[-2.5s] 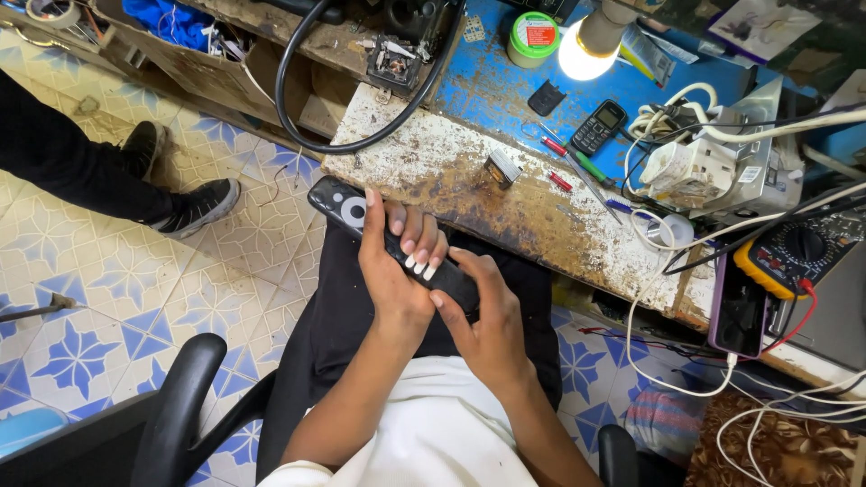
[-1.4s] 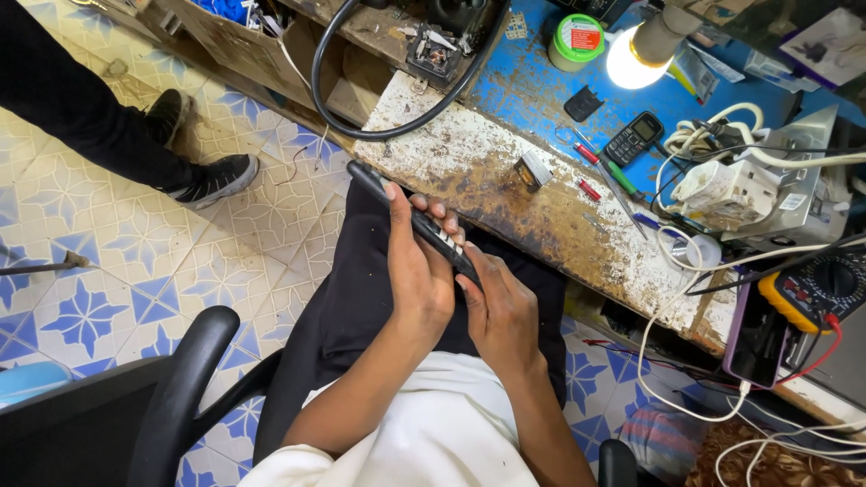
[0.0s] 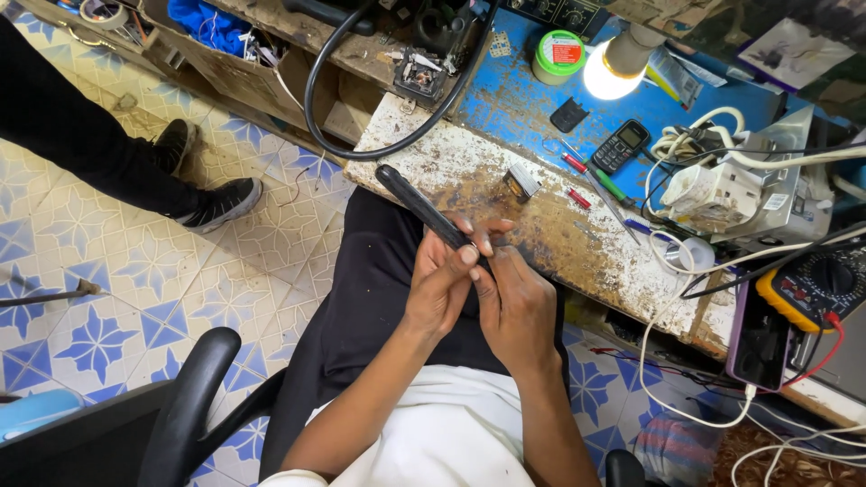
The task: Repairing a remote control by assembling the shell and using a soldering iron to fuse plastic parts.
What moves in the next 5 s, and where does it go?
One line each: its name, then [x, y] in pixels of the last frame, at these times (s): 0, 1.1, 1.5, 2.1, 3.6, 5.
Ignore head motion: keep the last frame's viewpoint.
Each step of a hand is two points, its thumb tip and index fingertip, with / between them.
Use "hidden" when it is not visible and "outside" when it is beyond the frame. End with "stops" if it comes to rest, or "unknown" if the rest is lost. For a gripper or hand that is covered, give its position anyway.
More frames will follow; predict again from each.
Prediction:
black remote control: [441, 226] [444, 229] [420, 225] [402, 234] [398, 244] [431, 241]
left hand: [477, 250]/[466, 231] [471, 244]/[468, 225] [424, 226]/[432, 209] [379, 216]/[405, 221] [395, 224]/[408, 241] [483, 254]/[460, 249]
right hand: [479, 265]/[475, 248] [473, 264]/[469, 247] [463, 270]/[462, 281] [433, 299]/[443, 282] [439, 292]/[448, 274] [476, 276]/[467, 254]

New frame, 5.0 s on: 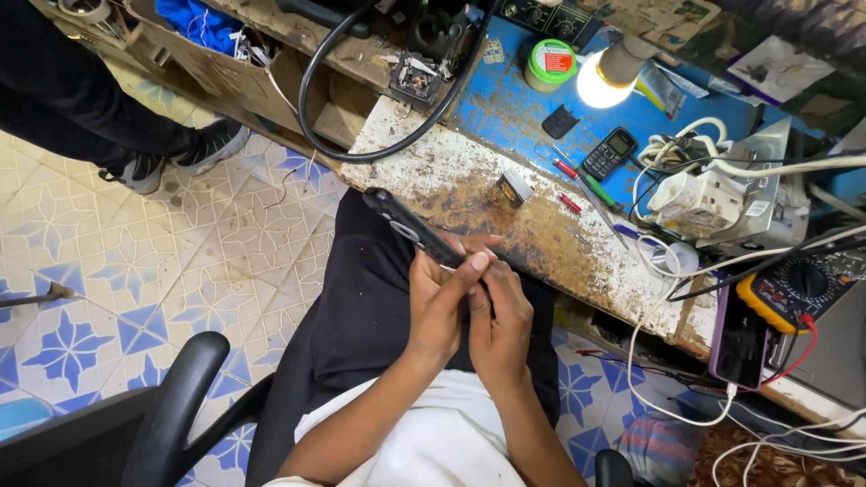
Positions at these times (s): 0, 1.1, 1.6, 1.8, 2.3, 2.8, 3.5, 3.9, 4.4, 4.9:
black remote control: [432, 243] [430, 244] [443, 242] [440, 237] [465, 240] [480, 246] [479, 248] [482, 247] [470, 247] [492, 295]
left hand: [484, 257]/[460, 252] [464, 263]/[460, 254] [470, 281]/[466, 253] [469, 278]/[468, 254] [482, 296]/[487, 236] [480, 305]/[475, 230] [473, 296]/[465, 220] [474, 297]/[465, 225] [467, 293]/[472, 237] [465, 311]/[505, 276]
right hand: [477, 279]/[468, 256] [479, 279]/[479, 256] [479, 286]/[487, 266] [482, 289]/[487, 265] [520, 269]/[502, 240] [503, 282]/[484, 245] [491, 300]/[481, 258] [498, 297]/[488, 255] [490, 300]/[483, 261] [532, 272]/[528, 220]

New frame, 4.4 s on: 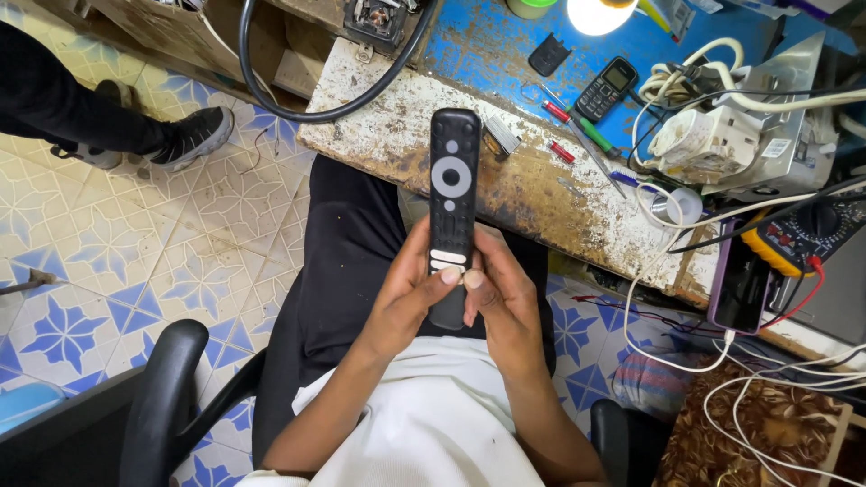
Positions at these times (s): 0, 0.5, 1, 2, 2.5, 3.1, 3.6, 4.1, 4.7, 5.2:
black remote control: [451, 216] [479, 268] [411, 227] [462, 210] [463, 198] [473, 195] [453, 176] [448, 182] stops
left hand: [450, 270]/[453, 204] [449, 290]/[492, 246] [422, 247]/[418, 192] [487, 227]/[482, 206] [492, 208]/[488, 189] [492, 203]/[493, 183] [439, 204]/[411, 181] [449, 215]/[453, 212] [436, 208]/[453, 204] [440, 206]/[454, 204]
right hand: [475, 276]/[466, 230] [522, 241]/[516, 177] [452, 292]/[475, 276] [494, 220]/[510, 201] [505, 201]/[514, 185] [505, 214]/[511, 202] [461, 245]/[479, 214] [436, 256]/[468, 221] [449, 255]/[448, 237] [453, 250]/[449, 233]

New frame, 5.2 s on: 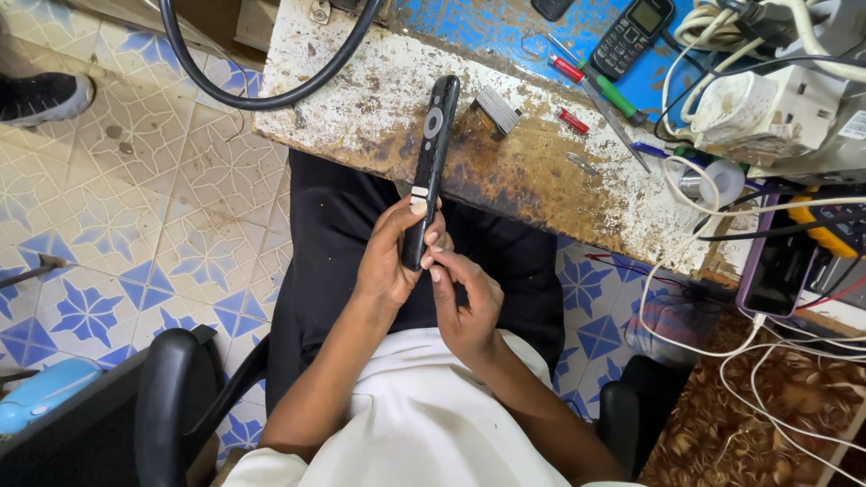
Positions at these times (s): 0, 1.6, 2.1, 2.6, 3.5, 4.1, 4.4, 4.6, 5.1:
black-handled soldering iron: hidden hidden hidden [696, 303] [550, 282] [572, 249] [570, 258] [564, 263] [539, 272]
left hand: [423, 207]/[440, 201] [421, 194]/[436, 190] [420, 198]/[427, 202] [427, 204]/[437, 212] [418, 203]/[432, 218] [423, 202]/[429, 220] [423, 199]/[435, 215] [425, 200]/[435, 213] [426, 200]/[423, 218]

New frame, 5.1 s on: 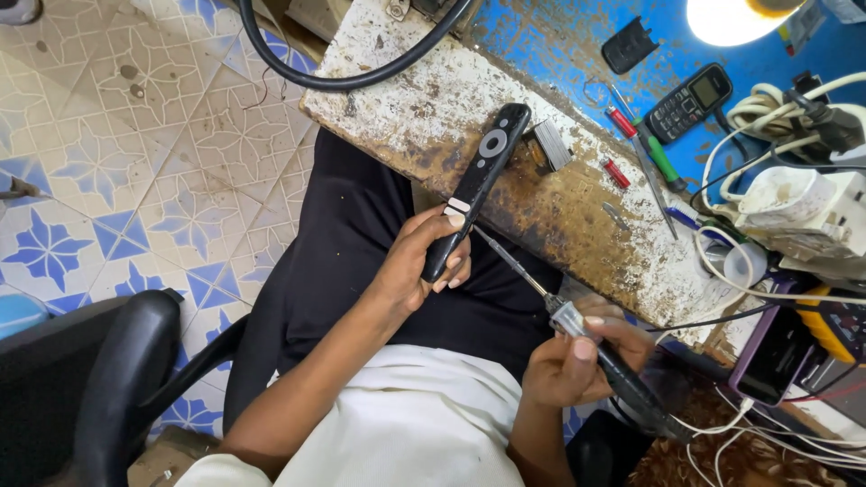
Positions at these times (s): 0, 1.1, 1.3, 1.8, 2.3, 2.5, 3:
black-handled soldering iron: [570, 319] [546, 326] stops
left hand: [463, 219]/[455, 236] [460, 220]/[470, 225] [460, 220]/[468, 226] [460, 219]/[464, 228] [459, 219]/[454, 236] [459, 219]/[448, 238] [458, 219]/[456, 233]
right hand: [588, 333]/[594, 328] [549, 348]/[561, 338] stops

